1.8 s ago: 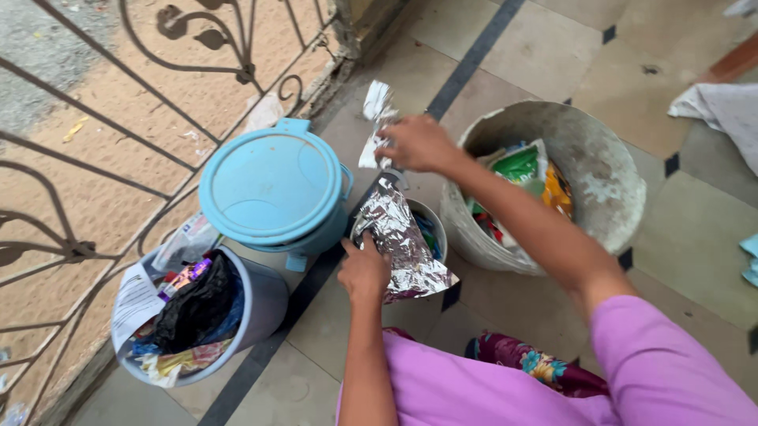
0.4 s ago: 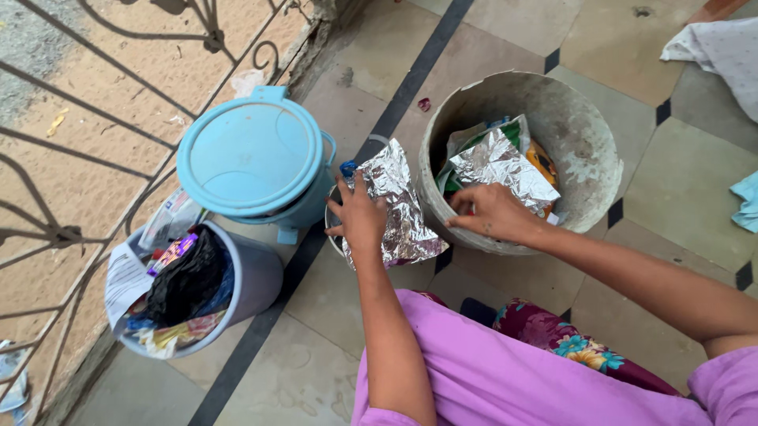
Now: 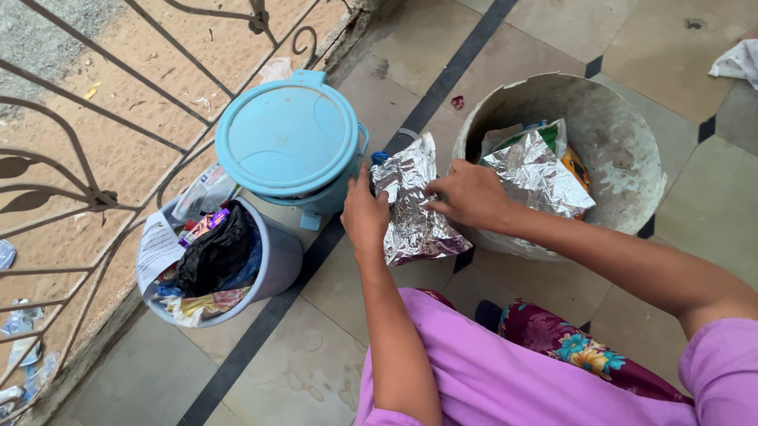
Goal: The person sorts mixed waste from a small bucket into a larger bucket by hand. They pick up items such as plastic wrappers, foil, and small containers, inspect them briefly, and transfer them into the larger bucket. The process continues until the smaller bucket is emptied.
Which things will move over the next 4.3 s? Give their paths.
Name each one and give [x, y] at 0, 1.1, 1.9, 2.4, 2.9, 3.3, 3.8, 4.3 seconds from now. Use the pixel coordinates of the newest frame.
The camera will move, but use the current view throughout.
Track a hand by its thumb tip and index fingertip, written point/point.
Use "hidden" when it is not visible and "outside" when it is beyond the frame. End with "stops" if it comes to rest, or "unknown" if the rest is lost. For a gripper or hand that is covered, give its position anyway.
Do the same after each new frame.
larger silver foil sheet: [413, 204] [542, 169] [552, 119] stops
blue plastic bag: [379, 157] [379, 157] [379, 157] [389, 179] [378, 171] [379, 149] [401, 139] [509, 75]
left hand: [385, 193]/[361, 162] [490, 171]/[490, 136] [434, 160]/[424, 136] [376, 179]/[364, 159] [376, 184]/[367, 160] [383, 169]/[374, 137] [398, 154]/[394, 125] [422, 140]/[404, 127]
right hand: [426, 211]/[427, 188] [550, 156]/[554, 137] [507, 160]/[501, 154] [417, 214]/[403, 207] [406, 207]/[396, 191] [402, 160]/[399, 148] [421, 141]/[419, 108] [514, 94]/[511, 78]

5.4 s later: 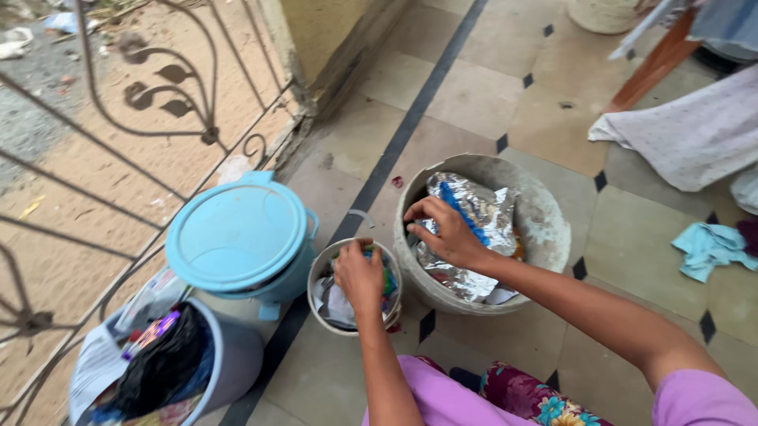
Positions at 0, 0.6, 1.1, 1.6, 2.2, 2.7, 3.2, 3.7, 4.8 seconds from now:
clear plastic bag: [339, 298] [328, 285] [318, 270] [341, 252] [450, 214] [439, 257] [434, 236] stops
green and white sachet: hidden hidden hidden hidden [353, 280] [353, 280] [353, 280] [351, 284] [464, 226]
left hand: [379, 251]/[367, 245] [357, 286]/[352, 280] [331, 273]/[330, 254] [334, 272]/[335, 247] [407, 248]/[403, 225] [402, 253]/[403, 238] [325, 260]/[337, 250] [319, 268]/[329, 257] [432, 244]/[430, 234]
right hand: [411, 229]/[411, 219] [357, 267]/[354, 258] [357, 275]/[351, 234] [375, 249]/[375, 222] [483, 205]/[489, 166] [457, 282]/[436, 266] [377, 277]/[373, 267] [362, 288]/[366, 286] [479, 204]/[473, 194]

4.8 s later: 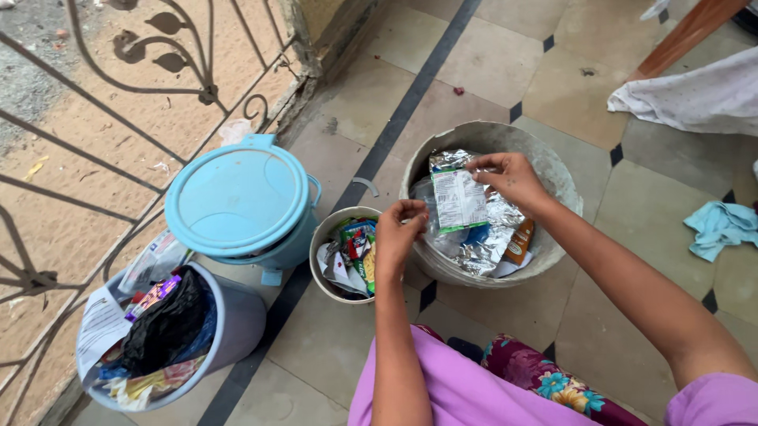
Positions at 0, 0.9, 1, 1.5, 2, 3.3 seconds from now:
green and white sachet: [458, 199] [433, 226] [433, 226] [433, 226] [433, 226] hidden
green pasta packet: [368, 263] [370, 279] [370, 277] [370, 272] [383, 226] [501, 229]
blue and white wrapper: hidden hidden [369, 287] [369, 287] [369, 287] [442, 233]
left hand: [424, 217]/[422, 206] [348, 240]/[346, 234] [348, 241]/[344, 236] [351, 244]/[346, 236] [360, 235]/[337, 220] [403, 212]/[398, 194]
right hand: [474, 177]/[469, 167] [376, 268]/[373, 247] [377, 263]/[370, 248] [370, 249]/[364, 239] [406, 207]/[395, 195] [463, 249]/[443, 233]

